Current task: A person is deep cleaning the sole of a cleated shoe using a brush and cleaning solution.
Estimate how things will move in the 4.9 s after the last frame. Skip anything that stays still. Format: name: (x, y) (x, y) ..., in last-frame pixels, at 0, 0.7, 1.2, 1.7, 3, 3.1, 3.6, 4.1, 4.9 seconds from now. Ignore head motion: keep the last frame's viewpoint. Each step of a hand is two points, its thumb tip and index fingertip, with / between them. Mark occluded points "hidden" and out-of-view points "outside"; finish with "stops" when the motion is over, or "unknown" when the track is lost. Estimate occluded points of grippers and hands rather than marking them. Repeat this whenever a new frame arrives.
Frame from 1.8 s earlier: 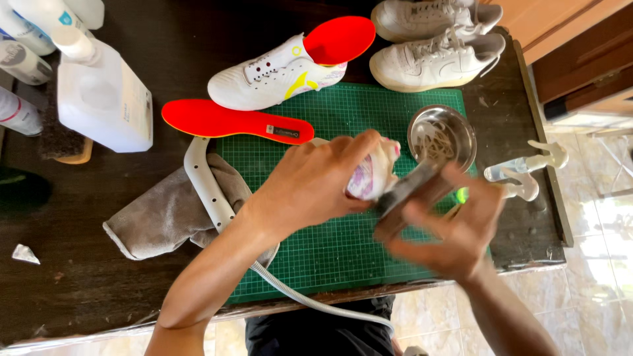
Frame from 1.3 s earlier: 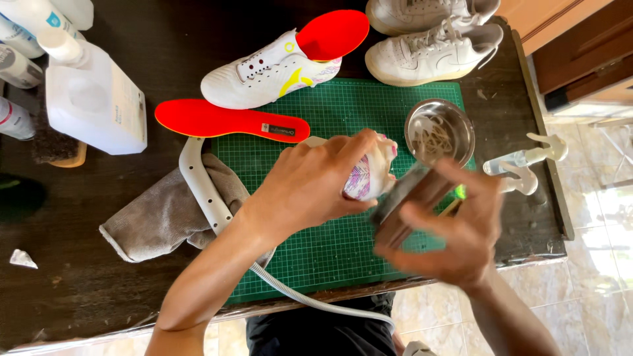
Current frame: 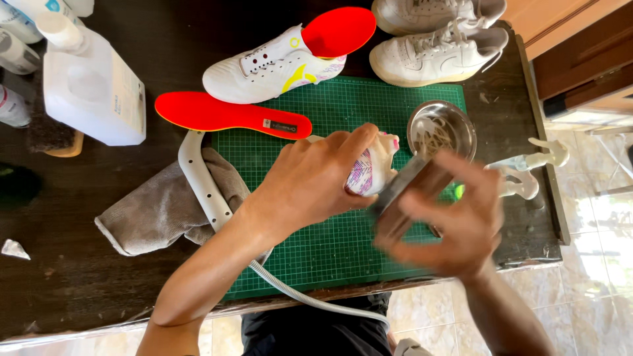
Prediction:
white cleated shoe with yellow logo and pink studs: (370, 166) (373, 165) (376, 166) (374, 181) (371, 182) (372, 189) stops
large dark wooden scrub brush: (410, 197) (410, 203) (456, 186) (458, 184) (383, 241) (395, 221) (406, 201) (389, 234) (388, 232)
left hand: (367, 196)/(374, 141) (369, 199)/(373, 140) (378, 197)/(371, 147) (384, 210)/(382, 161) (349, 199)/(364, 204) (347, 208)/(363, 214) (343, 224)/(362, 214) (340, 212)/(362, 217) (342, 214)/(367, 214)
right hand: (369, 238)/(404, 203) (391, 229)/(420, 187) (430, 211)/(475, 172) (430, 205)/(471, 169) (363, 280)/(382, 240) (374, 258)/(394, 220) (387, 229)/(406, 201) (364, 280)/(385, 235) (371, 287)/(377, 237)

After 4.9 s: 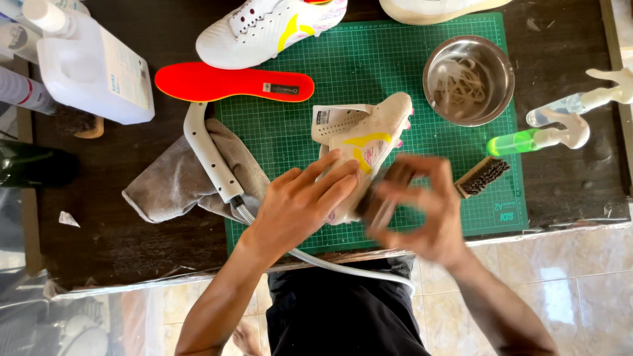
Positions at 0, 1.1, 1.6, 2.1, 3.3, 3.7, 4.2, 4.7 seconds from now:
white cleated shoe with yellow logo and pink studs: (364, 153) (366, 154) (366, 154) (366, 153) (365, 153) (362, 153) (345, 164) (333, 174)
large dark wooden scrub brush: (384, 196) (389, 189) (380, 197) (377, 206) (390, 181) (386, 203) (419, 142) (380, 159)
left hand: (332, 180)/(358, 178) (339, 184)/(360, 183) (335, 180)/(358, 179) (338, 183)/(358, 179) (340, 189)/(352, 185) (339, 184)/(354, 182) (325, 201)/(330, 159) (331, 212)/(326, 141)
right hand: (366, 254)/(370, 202) (370, 232)/(383, 187) (363, 244)/(374, 196) (362, 247)/(373, 198) (369, 228)/(385, 184) (361, 231)/(380, 191) (394, 170)/(426, 135) (358, 215)/(379, 164)

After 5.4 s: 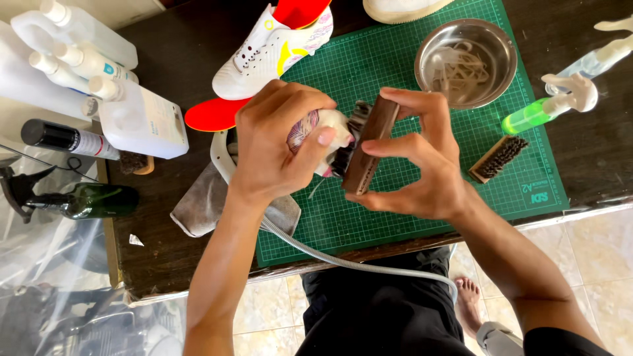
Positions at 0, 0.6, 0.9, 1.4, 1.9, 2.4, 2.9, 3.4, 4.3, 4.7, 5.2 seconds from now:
white cleated shoe with yellow logo and pink studs: (324, 138) (343, 129) (347, 126) (348, 130) (359, 130) (357, 131) (330, 135) (319, 134) (322, 131) (328, 136) (327, 134)
large dark wooden scrub brush: (366, 144) (384, 96) (374, 118) (380, 121) (393, 108) (403, 86) (383, 97) (368, 110) (365, 130) (379, 110) (371, 116)
left hand: (334, 130)/(332, 113) (340, 92)/(347, 96) (337, 86)/(349, 93) (330, 91)/(351, 100) (341, 90)/(357, 103) (333, 92)/(353, 102) (304, 92)/(335, 100) (289, 83)/(327, 95) (294, 86)/(330, 93) (301, 91)/(334, 96) (303, 87)/(333, 87)
right hand: (356, 185)/(375, 137) (363, 152)/(389, 101) (359, 151)/(406, 81) (372, 158)/(420, 95) (366, 152)/(418, 99) (367, 139)/(429, 83) (358, 133)/(420, 84) (347, 149)/(407, 96) (352, 156)/(413, 105) (347, 158)/(413, 119) (350, 152)/(415, 108)

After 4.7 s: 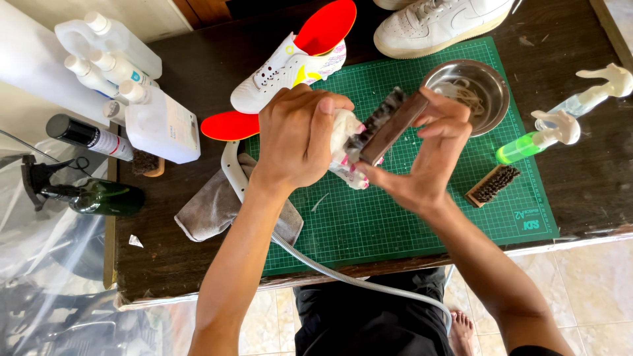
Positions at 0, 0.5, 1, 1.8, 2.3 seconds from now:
white cleated shoe with yellow logo and pink studs: (343, 143) (342, 142) (349, 143) (362, 146) (366, 147)
large dark wooden scrub brush: (388, 126) (381, 130) (390, 130) (393, 149) (397, 144)
left hand: (326, 101)/(350, 111) (327, 97)/(349, 102) (333, 100)/(352, 107) (351, 102)/(362, 108) (361, 102)/(370, 114)
right hand: (356, 167)/(418, 135) (361, 160)/(420, 125) (365, 158)/(426, 126) (375, 186)/(427, 132) (376, 181)/(432, 141)

